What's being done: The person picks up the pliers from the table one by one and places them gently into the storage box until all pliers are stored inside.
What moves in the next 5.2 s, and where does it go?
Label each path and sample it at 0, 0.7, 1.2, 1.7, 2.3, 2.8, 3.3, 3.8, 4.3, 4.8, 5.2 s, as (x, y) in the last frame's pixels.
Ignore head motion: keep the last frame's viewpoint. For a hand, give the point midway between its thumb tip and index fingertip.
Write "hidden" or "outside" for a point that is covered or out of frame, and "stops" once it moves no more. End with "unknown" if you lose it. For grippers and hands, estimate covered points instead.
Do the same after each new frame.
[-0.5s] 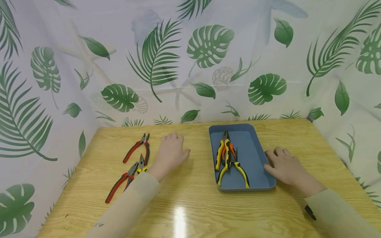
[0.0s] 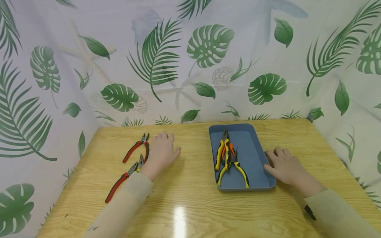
left hand: (184, 141) (172, 139) (162, 139) (158, 140) (154, 142) (153, 140) (155, 143) (155, 143) (155, 144) (155, 144) (154, 148)

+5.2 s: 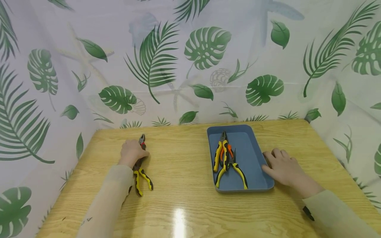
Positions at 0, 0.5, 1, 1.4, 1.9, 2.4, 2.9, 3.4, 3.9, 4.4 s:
red and black pliers: (142, 144) (143, 142) (141, 140) (141, 139) (144, 138) (147, 137) (151, 137) (155, 137) (160, 135) (166, 133)
left hand: (153, 149) (152, 145) (150, 143) (150, 141) (152, 142) (154, 142) (158, 141) (163, 141) (168, 139) (172, 136)

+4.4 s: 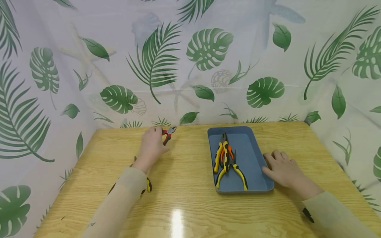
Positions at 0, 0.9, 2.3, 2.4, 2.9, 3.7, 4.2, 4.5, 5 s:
red and black pliers: (167, 134) (178, 131) (201, 134) (202, 134) (212, 137) (228, 143) (234, 147) (238, 149) (239, 154)
left hand: (173, 137) (182, 136) (203, 138) (204, 139) (213, 141) (227, 146) (233, 150) (235, 153) (235, 158)

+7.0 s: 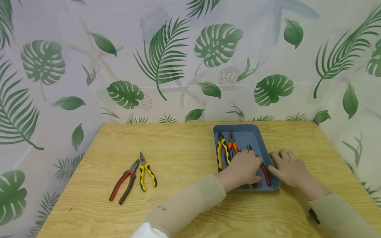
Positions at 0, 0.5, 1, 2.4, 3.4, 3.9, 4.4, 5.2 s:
left hand: (261, 167) (259, 167) (256, 168) (245, 165) (204, 159) (185, 157) (175, 159) (162, 163)

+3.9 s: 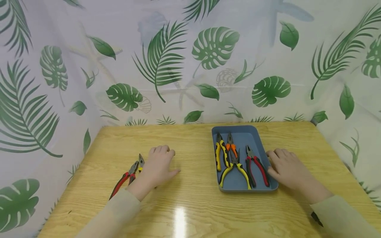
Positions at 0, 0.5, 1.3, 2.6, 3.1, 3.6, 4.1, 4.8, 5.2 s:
left hand: (184, 159) (173, 160) (161, 164) (143, 172) (142, 174) stops

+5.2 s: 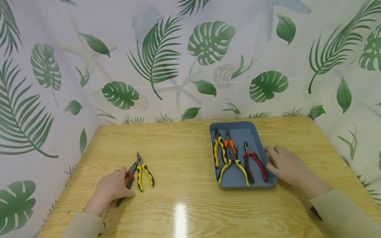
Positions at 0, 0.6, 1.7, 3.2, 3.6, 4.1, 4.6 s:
red and black pliers: (129, 176) (127, 173) (134, 161) (155, 146) (158, 145) (163, 144) (169, 142)
left hand: (140, 175) (137, 174) (143, 164) (160, 150) (164, 149) (168, 149) (174, 146)

